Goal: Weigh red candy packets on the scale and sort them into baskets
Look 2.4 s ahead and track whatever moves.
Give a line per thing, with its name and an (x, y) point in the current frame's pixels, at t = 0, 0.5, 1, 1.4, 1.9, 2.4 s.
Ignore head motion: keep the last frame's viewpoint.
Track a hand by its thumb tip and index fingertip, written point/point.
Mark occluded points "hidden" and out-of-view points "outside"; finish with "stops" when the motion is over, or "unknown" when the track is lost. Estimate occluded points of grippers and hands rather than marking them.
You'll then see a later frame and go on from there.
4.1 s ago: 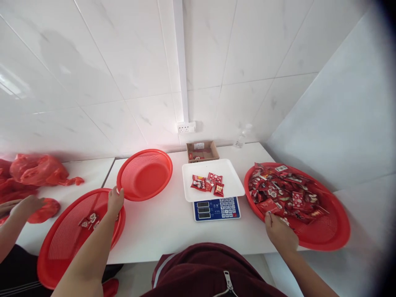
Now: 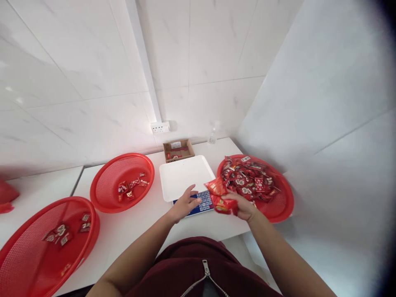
orange-red candy packet: (215, 187) (181, 185) stops
handful of red candy packets: (225, 205) (243, 194) (246, 187) (245, 190) (251, 180) (204, 185)
left hand: (201, 200)/(197, 188) (181, 184)/(179, 183) (179, 194)/(176, 185) (182, 198)/(181, 192) (191, 204)/(190, 199) (189, 184)/(190, 185)
right hand: (220, 198)/(215, 191) (241, 192)/(239, 186) (237, 191)/(248, 179) (249, 192)/(247, 187) (251, 183)/(258, 179) (204, 187)/(207, 183)

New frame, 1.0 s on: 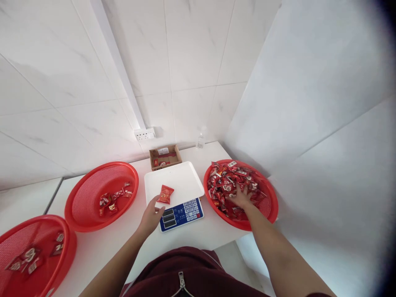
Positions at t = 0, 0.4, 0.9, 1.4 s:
handful of red candy packets: (234, 193) (233, 196) (237, 187) (189, 196)
left hand: (164, 206)/(161, 196) (166, 211)/(166, 204) (175, 218)/(174, 212) (173, 196)/(175, 196)
right hand: (226, 197)/(236, 184) (236, 199)/(235, 193) (237, 190)/(244, 186) (189, 198)/(193, 193)

